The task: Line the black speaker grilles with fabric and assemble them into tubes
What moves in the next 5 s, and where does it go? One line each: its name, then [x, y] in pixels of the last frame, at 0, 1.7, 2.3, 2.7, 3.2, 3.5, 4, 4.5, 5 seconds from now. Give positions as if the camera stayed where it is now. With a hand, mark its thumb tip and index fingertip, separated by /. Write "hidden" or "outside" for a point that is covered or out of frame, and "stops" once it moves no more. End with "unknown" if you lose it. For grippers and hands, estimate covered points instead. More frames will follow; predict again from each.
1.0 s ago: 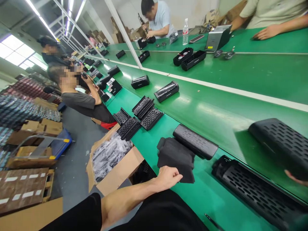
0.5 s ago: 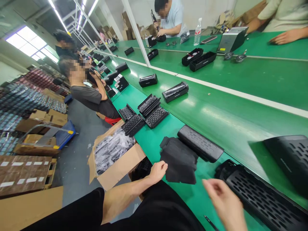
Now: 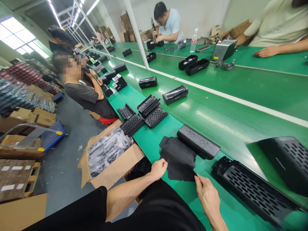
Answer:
black fabric sheet: [179, 159] [271, 204] [241, 207] [243, 214] [243, 214] [240, 209] [245, 210] [244, 206] [239, 202]
black perforated speaker grille: [254, 192] [274, 200] [239, 210] [241, 216] [245, 219] [239, 212] [244, 212] [244, 210] [239, 208]
left hand: [166, 163]/[167, 166] [245, 174]/[234, 163] [217, 177]/[219, 172] [224, 184]/[221, 171] [222, 174]/[216, 170] [225, 174]/[220, 171] [224, 176]/[221, 167] [227, 179]/[223, 169] [228, 180]/[223, 173]

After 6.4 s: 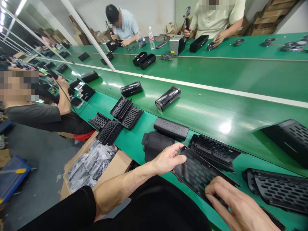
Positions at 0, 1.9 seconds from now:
black fabric sheet: [200, 173] [206, 179]
black perforated speaker grille: [201, 176] [206, 181]

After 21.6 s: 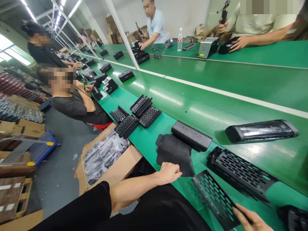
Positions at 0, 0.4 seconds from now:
left hand: [181, 173]/[178, 174] [181, 166]/[181, 164]

